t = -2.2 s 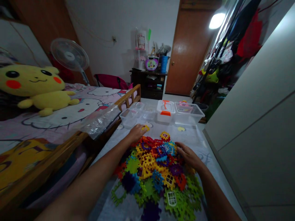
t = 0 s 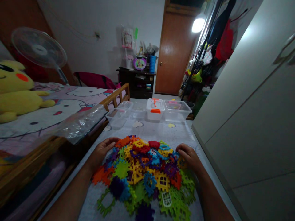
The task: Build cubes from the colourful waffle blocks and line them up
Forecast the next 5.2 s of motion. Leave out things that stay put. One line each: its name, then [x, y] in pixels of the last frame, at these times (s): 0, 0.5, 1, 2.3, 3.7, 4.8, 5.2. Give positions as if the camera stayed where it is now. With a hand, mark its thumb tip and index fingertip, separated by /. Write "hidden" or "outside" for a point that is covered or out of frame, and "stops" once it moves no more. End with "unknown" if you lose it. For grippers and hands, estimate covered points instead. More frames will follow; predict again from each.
blue open-frame waffle block: hidden [179, 157] [184, 152] hidden [182, 148] [186, 144] [185, 137]
left hand: [117, 142]/[119, 140] [116, 143]/[118, 140] [116, 143]/[118, 140] [121, 147]/[123, 144] stops
right hand: [179, 152]/[177, 153] [180, 160]/[177, 156] [184, 154]/[180, 149] [167, 149]/[168, 143] [185, 154]/[183, 147] [184, 146]/[188, 141] [182, 137]/[190, 136]

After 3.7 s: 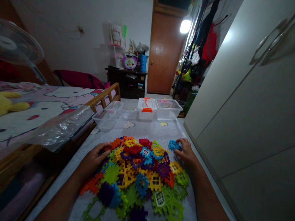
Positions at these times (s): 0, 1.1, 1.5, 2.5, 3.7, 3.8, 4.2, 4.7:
blue open-frame waffle block: [174, 145] [178, 141] [177, 134] stops
yellow open-frame waffle block: hidden hidden hidden hidden [165, 145] [165, 144] [166, 138] [167, 136]
right hand: [177, 151]/[175, 144] [176, 143]/[179, 138] [174, 135]/[181, 133] [166, 138]/[165, 137] [166, 148]/[164, 141] [165, 149]/[164, 141] [165, 141]/[168, 134] [166, 138]/[168, 137]

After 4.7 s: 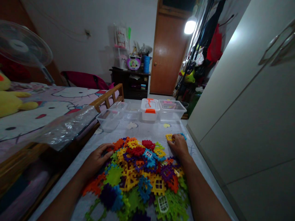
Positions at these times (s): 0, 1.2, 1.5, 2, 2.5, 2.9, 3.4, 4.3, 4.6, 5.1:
yellow window waffle block: [159, 152] [160, 151] [168, 144] [162, 147] [170, 139] stops
red open-frame waffle block: hidden hidden hidden hidden hidden hidden hidden hidden [149, 145] [154, 140]
right hand: [169, 140]/[172, 139] [161, 156]/[160, 149] [170, 149]/[166, 139] [168, 150]/[165, 138] [169, 144]/[172, 140] [170, 139]/[174, 137] [168, 138]/[172, 135] [118, 156]/[115, 151] [145, 137]/[141, 134] [154, 145]/[154, 139]

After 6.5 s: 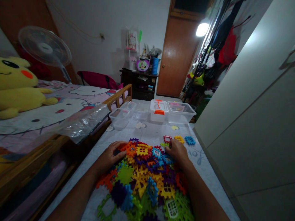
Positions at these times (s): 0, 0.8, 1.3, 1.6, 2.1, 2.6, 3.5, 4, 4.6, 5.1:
solid red waffle block: hidden hidden hidden hidden hidden hidden [171, 127] [168, 138] stops
right hand: [167, 147]/[170, 147] [170, 141]/[166, 141] [181, 142]/[177, 135] [181, 141]/[176, 137] [169, 143]/[165, 136] [146, 140]/[146, 142] [171, 134]/[168, 126] [171, 143]/[167, 135] [157, 160]/[152, 149] [159, 162]/[154, 150]

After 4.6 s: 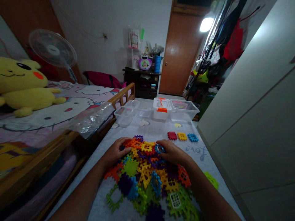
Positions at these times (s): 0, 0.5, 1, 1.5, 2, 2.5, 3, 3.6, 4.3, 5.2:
blue block with white window: [159, 149] [159, 150] [168, 148] [177, 151] [175, 151] [179, 147] [180, 147] [185, 143] [192, 136] [194, 137]
right hand: [161, 155]/[156, 145] [162, 157]/[157, 146] [172, 154]/[167, 141] [181, 160]/[173, 145] [177, 159]/[172, 146] [183, 147]/[183, 142] [177, 148]/[183, 145] [184, 145]/[188, 140] [196, 141]/[189, 132] [188, 165]/[182, 156]

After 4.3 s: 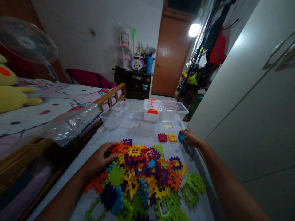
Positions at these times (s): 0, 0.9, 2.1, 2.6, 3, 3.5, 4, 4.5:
purple waffle block: [176, 163] [174, 159] [175, 152] [175, 151] [177, 152] [171, 157] [177, 153] [177, 153]
right hand: [186, 142]/[179, 133] [178, 167]/[173, 158] [169, 168]/[165, 160] [181, 156]/[178, 154] [178, 158]/[177, 149] [174, 165]/[170, 154] [160, 155]/[157, 155] [161, 156]/[161, 155]

